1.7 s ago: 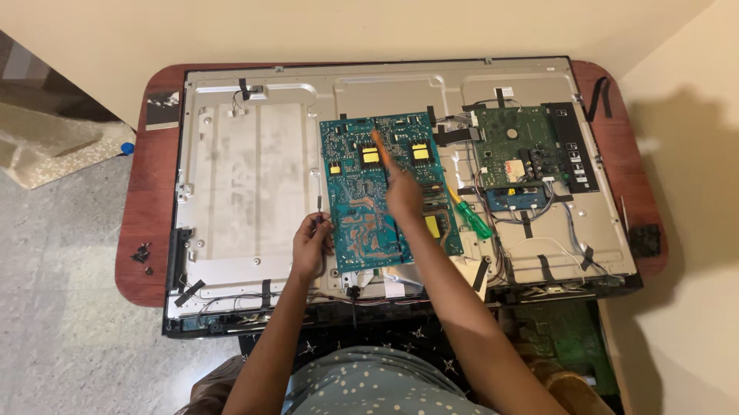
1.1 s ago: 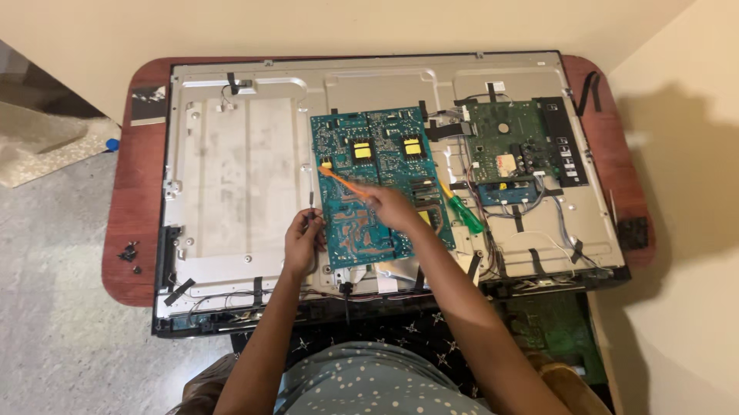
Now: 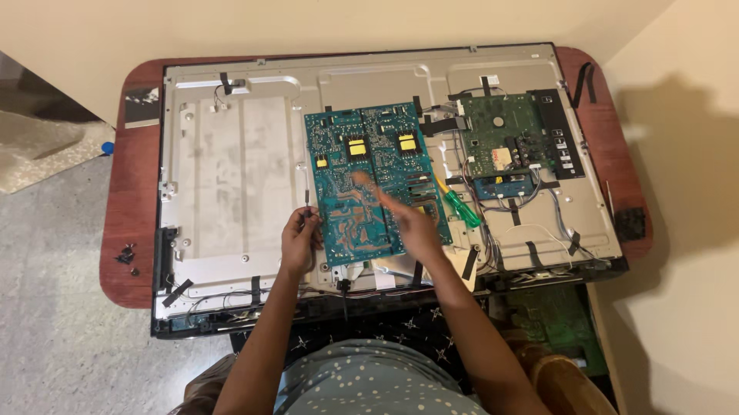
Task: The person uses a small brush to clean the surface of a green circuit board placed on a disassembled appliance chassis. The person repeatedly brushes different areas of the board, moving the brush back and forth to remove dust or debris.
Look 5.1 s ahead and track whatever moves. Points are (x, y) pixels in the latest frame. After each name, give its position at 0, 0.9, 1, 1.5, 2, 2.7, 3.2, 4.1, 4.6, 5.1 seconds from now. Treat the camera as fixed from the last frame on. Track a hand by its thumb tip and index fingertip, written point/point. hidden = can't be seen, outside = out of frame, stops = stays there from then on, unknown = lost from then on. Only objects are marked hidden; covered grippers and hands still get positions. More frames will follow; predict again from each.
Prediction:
orange toothbrush: (380, 195) (385, 216) (408, 212) (405, 215) (417, 205) (399, 225) (437, 233) (416, 219) (430, 257) (469, 242)
right hand: (397, 219)/(381, 199) (405, 242)/(391, 221) (421, 241)/(411, 221) (426, 246)/(413, 223) (438, 236)/(428, 212) (421, 244)/(408, 223) (459, 263)/(449, 236) (432, 248)/(424, 230) (452, 270)/(442, 258) (489, 260)/(481, 242)

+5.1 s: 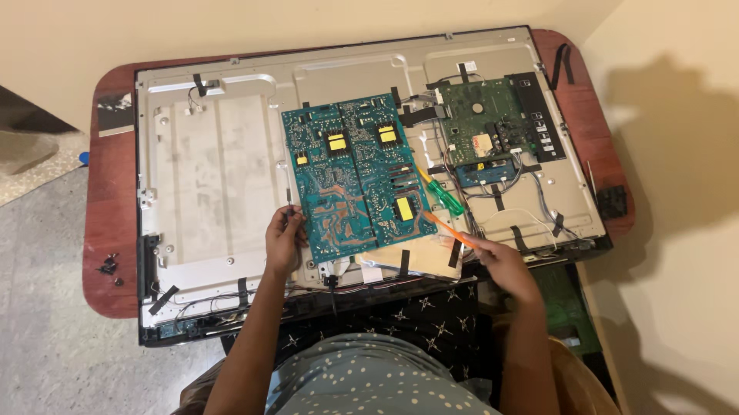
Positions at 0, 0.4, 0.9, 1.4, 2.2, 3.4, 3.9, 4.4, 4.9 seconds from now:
orange toothbrush: (453, 233) (421, 205) (420, 192) (441, 193) (431, 195) (376, 214) (328, 224) (322, 199) (315, 188)
thin metal scraper tool: (289, 204) (286, 204) (289, 204) (288, 205) (288, 204) (286, 204) (295, 204) (350, 205) (411, 188)
left hand: (297, 215)/(298, 210) (296, 213)/(299, 210) (297, 215)/(299, 209) (295, 215)/(298, 210) (297, 214)/(299, 209) (295, 213)/(299, 209) (299, 205)/(311, 198) (338, 204)/(349, 197) (330, 207)/(322, 197)
right hand: (473, 250)/(464, 232) (439, 230)/(432, 209) (442, 221)/(426, 196) (449, 220)/(444, 196) (443, 219)/(435, 196) (392, 235)/(385, 223) (332, 234)/(334, 203) (360, 218)/(347, 194) (389, 179)/(388, 173)

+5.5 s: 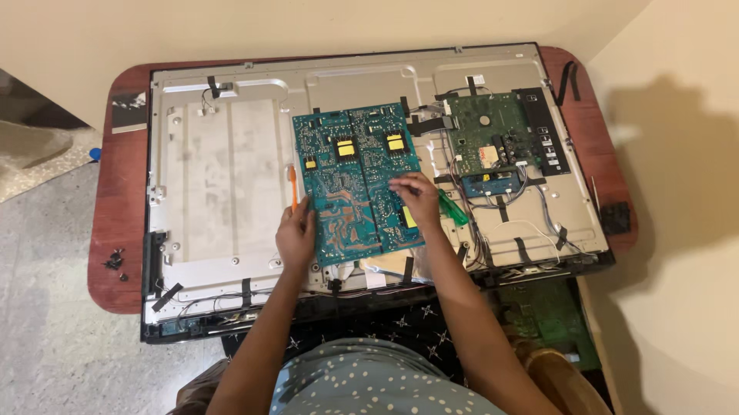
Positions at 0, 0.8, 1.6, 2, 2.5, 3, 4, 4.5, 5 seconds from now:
thin metal scraper tool: (409, 188) (404, 196) (398, 203) stops
right hand: (399, 189)/(394, 183) (385, 193)/(388, 189) (377, 199)/(380, 196) (379, 196)/(382, 193) (376, 198)/(379, 196) stops

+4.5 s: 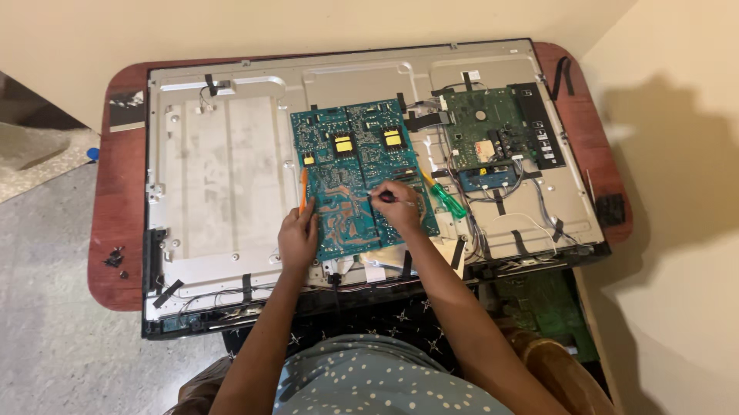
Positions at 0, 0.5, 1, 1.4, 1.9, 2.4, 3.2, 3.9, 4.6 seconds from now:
thin metal scraper tool: (393, 201) (392, 202) (389, 202) (392, 201) (388, 202) (389, 200) (412, 186) (398, 186) (403, 192)
right hand: (374, 196)/(376, 193) (372, 199)/(374, 196) (372, 201)/(374, 197) (374, 196)/(376, 193) (370, 201)/(374, 197) (371, 197)/(374, 194) (398, 178)/(398, 168) (392, 185)/(393, 181) (394, 190)/(395, 187)

